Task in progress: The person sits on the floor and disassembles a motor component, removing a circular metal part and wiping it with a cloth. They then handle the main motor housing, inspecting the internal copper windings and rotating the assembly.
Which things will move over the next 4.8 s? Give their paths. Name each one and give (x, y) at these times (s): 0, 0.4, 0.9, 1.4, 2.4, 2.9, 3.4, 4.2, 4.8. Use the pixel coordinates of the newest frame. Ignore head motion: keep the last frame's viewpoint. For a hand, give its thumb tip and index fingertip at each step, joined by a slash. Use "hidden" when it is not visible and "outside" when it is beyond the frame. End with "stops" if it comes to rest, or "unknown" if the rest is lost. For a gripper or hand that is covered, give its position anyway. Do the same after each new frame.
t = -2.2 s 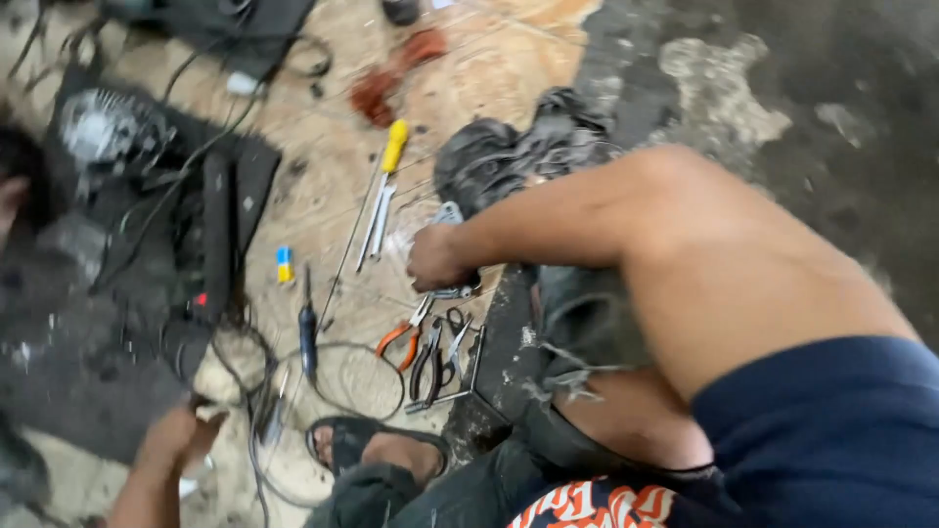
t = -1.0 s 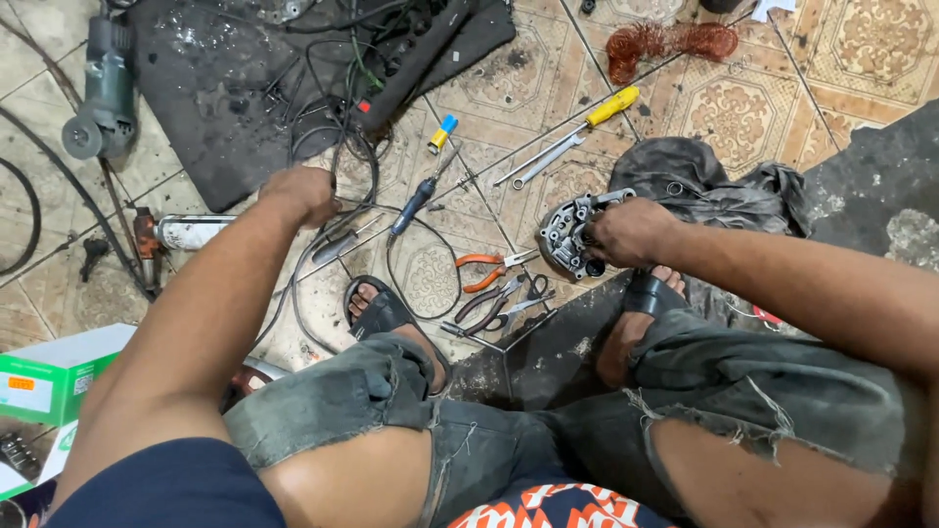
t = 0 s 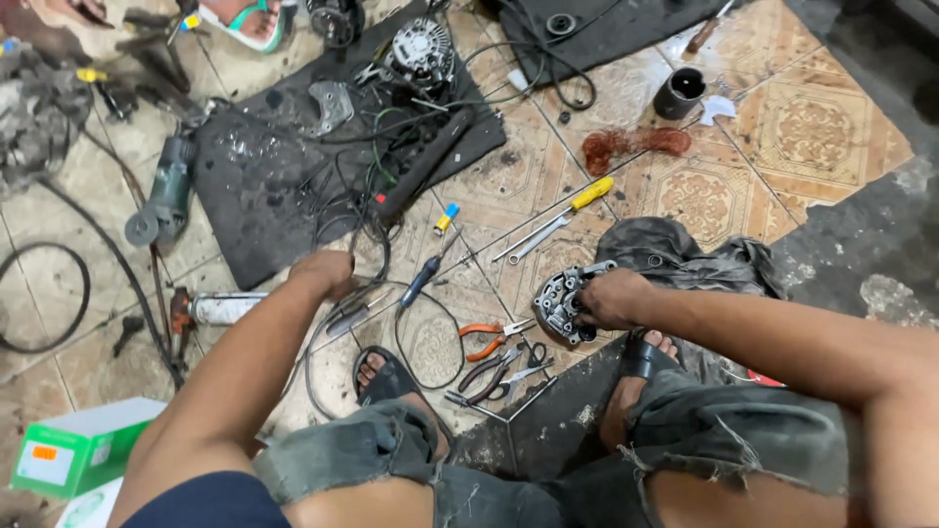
left hand: (354, 280)/(346, 276) (352, 286)/(345, 283) (365, 286)/(357, 276) (359, 290)/(354, 280) (417, 296)/(414, 286) (403, 308)/(397, 301) (396, 301)/(388, 296) (396, 299)/(389, 293) (389, 302)/(382, 297)
right hand: (584, 324)/(598, 310) (593, 323)/(608, 313) (598, 325)/(611, 315) (602, 328)/(609, 318) (576, 317)/(576, 302) (581, 316)/(570, 298) (578, 313)/(572, 301) (586, 340)/(602, 326) (579, 315)/(592, 313)

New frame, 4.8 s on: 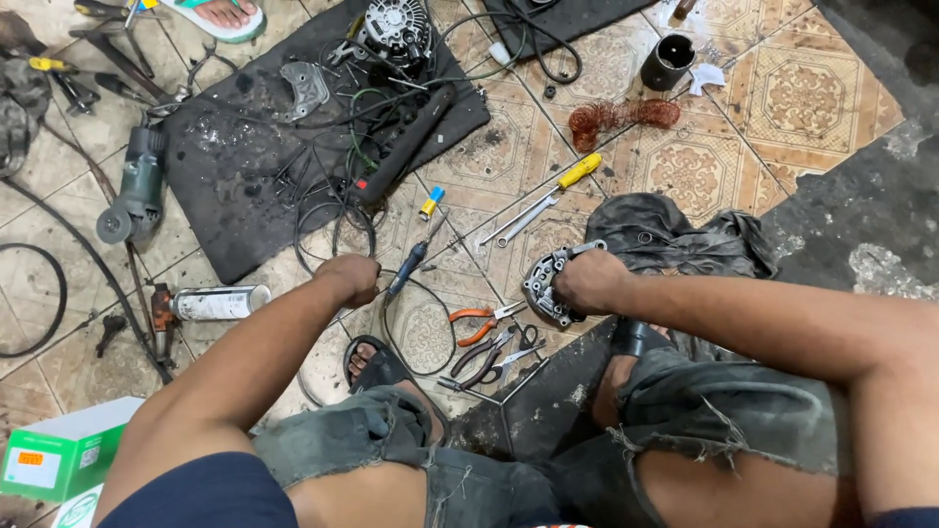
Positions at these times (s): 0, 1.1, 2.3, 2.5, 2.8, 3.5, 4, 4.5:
left hand: (377, 290)/(370, 285) (378, 292)/(369, 285) (380, 289)/(373, 287) (374, 290)/(368, 289) (357, 290)/(348, 289) (351, 297)/(341, 290) (344, 283)/(338, 276) (347, 286)/(342, 278)
right hand: (570, 295)/(584, 292) (572, 299)/(580, 291) (582, 303)/(549, 267) (585, 301)/(552, 269) (589, 302)/(555, 270) (593, 298)/(572, 273) (603, 295)/(591, 274) (600, 295)/(583, 271)

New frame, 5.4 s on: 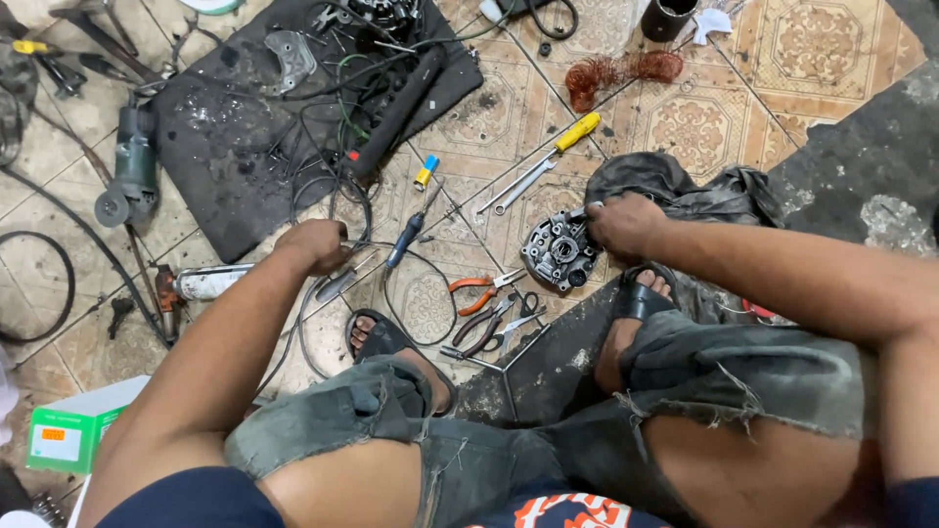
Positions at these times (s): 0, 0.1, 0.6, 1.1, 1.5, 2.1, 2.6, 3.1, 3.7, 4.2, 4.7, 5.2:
left hand: (350, 256)/(344, 246) (349, 256)/(345, 246) (348, 257)/(343, 246) (348, 255)/(343, 248) (369, 233)/(363, 231) (381, 224)/(374, 222) (374, 229)/(367, 225) (371, 234)/(363, 230) (355, 234)/(348, 231) (353, 241)/(350, 234) (350, 248)/(348, 237) (346, 248)/(345, 239)
right hand: (609, 240)/(610, 237) (608, 235)/(607, 233) (634, 222)/(619, 206) (602, 225)/(607, 217) (604, 218)/(608, 214) (595, 216)/(591, 217) (601, 225)/(593, 217) (598, 220)/(588, 209) (604, 226)/(592, 202) (612, 238)/(600, 207) stops

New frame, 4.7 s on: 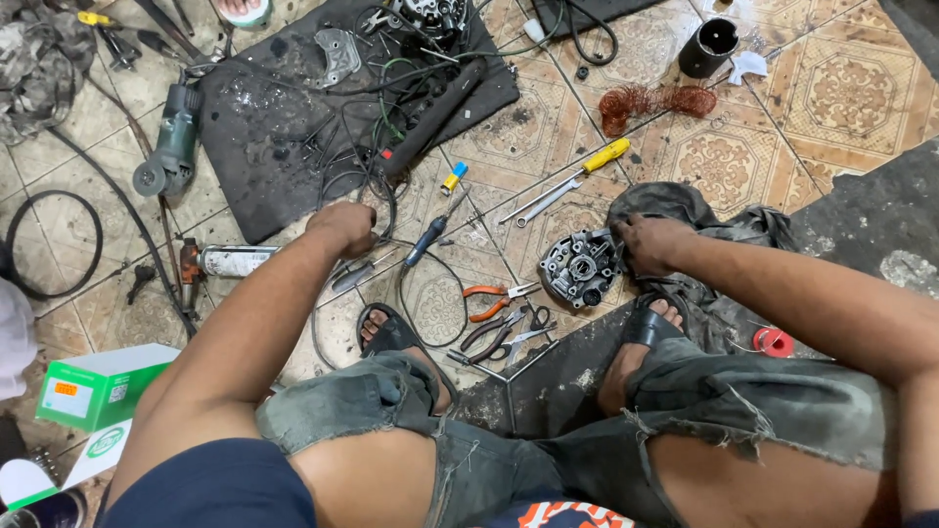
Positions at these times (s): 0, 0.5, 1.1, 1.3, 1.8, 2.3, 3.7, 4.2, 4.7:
left hand: (371, 242)/(370, 232) (368, 242)/(367, 234) (362, 247)/(357, 239) (359, 248)/(356, 239) (358, 247)/(357, 239) (356, 264)/(351, 259) unknown

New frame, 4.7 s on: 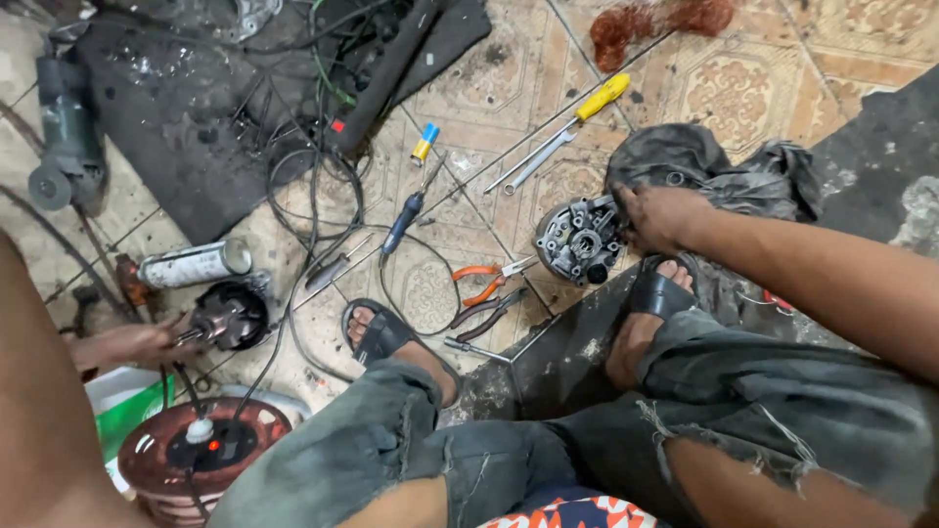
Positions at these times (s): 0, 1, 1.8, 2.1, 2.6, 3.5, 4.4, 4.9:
silver alternator housing with copper windings: (581, 241) (581, 241) (581, 241) (584, 239) (598, 268) (614, 306) (699, 254) (649, 282)
round end cover with black rotor: (230, 315) (264, 312) (300, 252) (296, 240) (530, 211) (563, 213) stops
left hand: (122, 77)/(76, 77) (275, 346)/(230, 306) (305, 291)/(258, 233) (323, 275)/(241, 221) (524, 258)/(491, 184) (595, 185)/(560, 143) (610, 310)/(595, 286) (588, 255)/(621, 265)
right hand: (631, 241)/(621, 185) (652, 232)/(646, 181) (617, 246)/(626, 230) (609, 228)/(620, 212) (611, 233)/(603, 240) (639, 280)/(618, 257) (726, 233)/(712, 199) (652, 299)/(644, 241)

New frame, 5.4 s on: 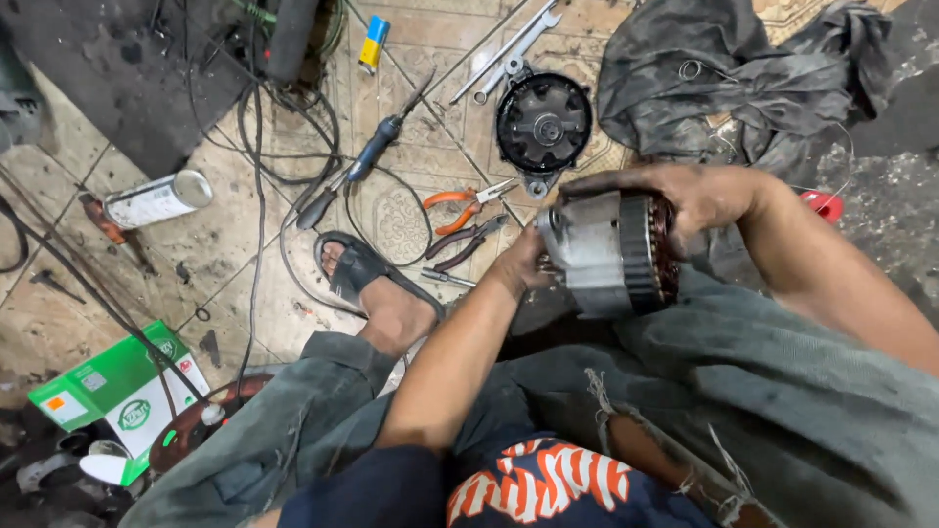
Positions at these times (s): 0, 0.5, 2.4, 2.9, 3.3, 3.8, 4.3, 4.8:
silver alternator housing with copper windings: (610, 252) (639, 232) (600, 238) (606, 231) (566, 244) (517, 241) (500, 234) (501, 237)
black metal cylinder sleeve: hidden hidden hidden (445, 105) (454, 163) stops
three-way socket wrench: (455, 280) (455, 280) (455, 280) (455, 280) (455, 280) (455, 280) (451, 301) (267, 239)
left hand: (574, 209)/(606, 224) (595, 193)/(605, 222) unknown
right hand: (682, 257)/(568, 193) (659, 225)/(633, 178) (622, 260)/(627, 187) (614, 252)/(622, 178) (589, 261)/(569, 188) (521, 227)/(516, 194) (496, 228)/(498, 205) (502, 227)/(506, 196)

